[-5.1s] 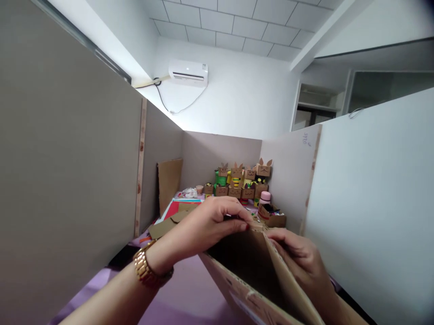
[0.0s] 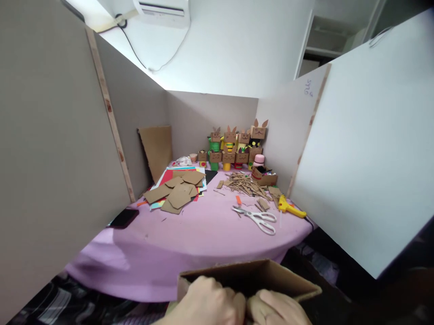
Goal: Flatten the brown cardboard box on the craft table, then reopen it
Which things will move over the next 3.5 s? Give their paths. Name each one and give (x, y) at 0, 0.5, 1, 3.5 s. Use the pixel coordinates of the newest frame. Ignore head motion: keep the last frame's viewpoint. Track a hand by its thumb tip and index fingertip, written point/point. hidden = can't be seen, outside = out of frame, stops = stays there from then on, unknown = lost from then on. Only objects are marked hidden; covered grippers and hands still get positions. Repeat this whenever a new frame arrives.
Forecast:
brown cardboard box: (245, 287) (244, 292) (241, 291) (229, 271)
left hand: (227, 317)/outside outside (229, 324)/outside (213, 293)/(213, 294)

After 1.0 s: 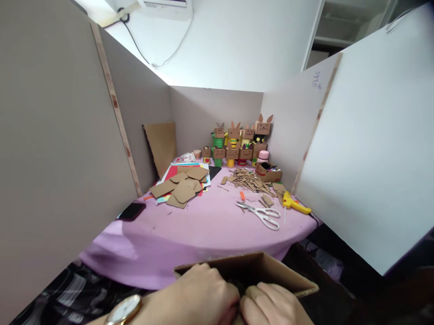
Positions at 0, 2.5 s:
brown cardboard box: (245, 281) (233, 263)
left hand: (234, 312)/outside (218, 283)/(218, 283)

